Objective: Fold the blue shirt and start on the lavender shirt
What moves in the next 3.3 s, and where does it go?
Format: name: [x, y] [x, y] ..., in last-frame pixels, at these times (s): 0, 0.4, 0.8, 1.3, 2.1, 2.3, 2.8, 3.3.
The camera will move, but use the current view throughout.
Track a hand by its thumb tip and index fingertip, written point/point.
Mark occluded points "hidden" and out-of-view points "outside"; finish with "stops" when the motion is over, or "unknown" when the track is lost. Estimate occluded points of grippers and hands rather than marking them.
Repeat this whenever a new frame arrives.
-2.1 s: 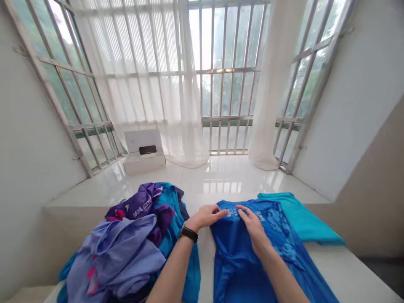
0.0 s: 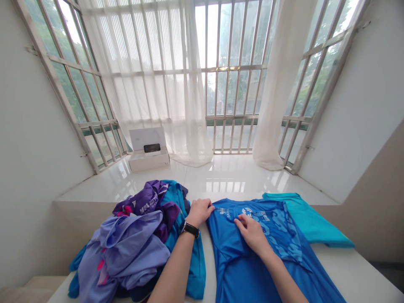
blue printed T-shirt: [262, 259] [262, 259] [264, 264] [266, 269] [264, 267] stops
left hand: [214, 206]/[211, 208] [214, 207]/[210, 209] [215, 207]/[210, 208] [216, 207]/[212, 208] [213, 209]/[208, 210] [214, 208]/[210, 207] [234, 224]/[230, 218] [243, 230]/[234, 213]
right hand: [235, 219]/[237, 223] [236, 219]/[237, 224] [238, 218]/[239, 223] [240, 219]/[240, 223] [237, 222]/[238, 225] [238, 221]/[238, 226] [247, 213]/[249, 212] [245, 220]/[260, 212]

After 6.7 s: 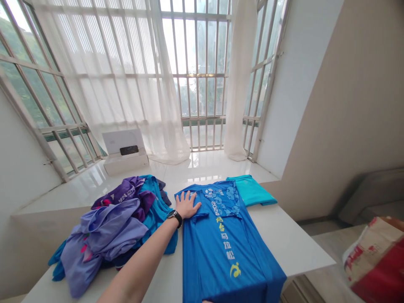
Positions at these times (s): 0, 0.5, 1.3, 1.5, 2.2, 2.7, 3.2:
blue printed T-shirt: [226, 246] [221, 242] [221, 247] [223, 245] [219, 230] [220, 233] [219, 229]
left hand: [201, 203]/[195, 194] [197, 198]/[194, 190] [214, 283]/[209, 250] [214, 288]/[209, 252] [211, 222]/[206, 207] [207, 216]/[202, 203] [201, 199]/[196, 191]

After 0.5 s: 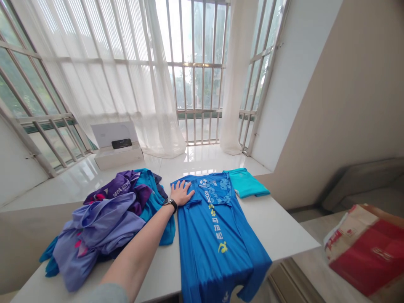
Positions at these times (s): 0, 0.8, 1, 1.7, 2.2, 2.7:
blue printed T-shirt: [217, 231] [217, 235] [219, 234] [215, 221] [216, 223] [215, 219]
left hand: [194, 191]/[190, 183] [211, 268]/[206, 239] [211, 273]/[206, 241] [207, 213]/[202, 199] [204, 208]/[199, 196] [197, 191]/[192, 184]

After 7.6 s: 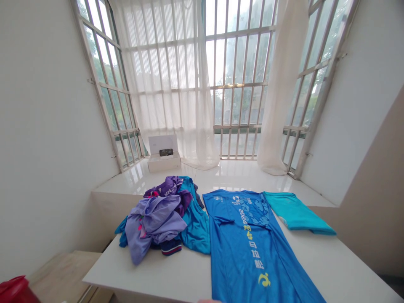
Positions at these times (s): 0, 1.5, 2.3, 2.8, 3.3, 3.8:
blue printed T-shirt: hidden hidden hidden hidden [263, 299] [255, 268]

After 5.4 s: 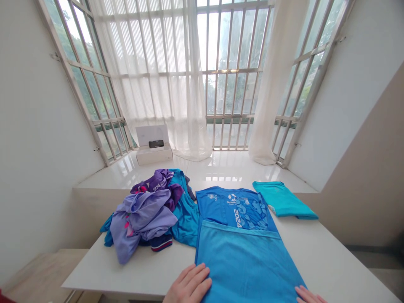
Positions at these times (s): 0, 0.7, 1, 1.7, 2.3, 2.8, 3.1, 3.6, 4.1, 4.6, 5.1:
blue printed T-shirt: [242, 242] [247, 255] [249, 260] [241, 236] [237, 236] [237, 237] [230, 230] [231, 221] [232, 222] [231, 211] [229, 210]

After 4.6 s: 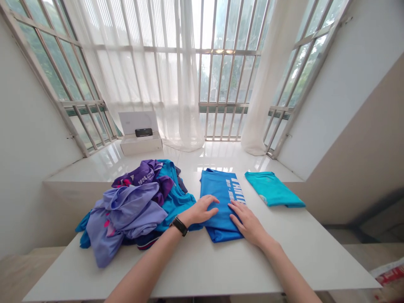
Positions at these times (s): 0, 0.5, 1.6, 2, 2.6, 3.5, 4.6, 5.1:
left hand: [218, 211]/[221, 204] [199, 223]/[206, 220] [220, 234]/[218, 235] [217, 215]/[215, 217] [205, 207]/[206, 204] [214, 218]/[211, 221] [215, 223]/[213, 219] [211, 222]/[215, 223]
right hand: [231, 215]/[227, 205] [228, 208]/[226, 202] [227, 195]/[235, 204] [232, 191]/[234, 197] [230, 196]/[226, 198] [234, 221]/[230, 219] [241, 217]/[236, 220] [252, 224]/[243, 223]

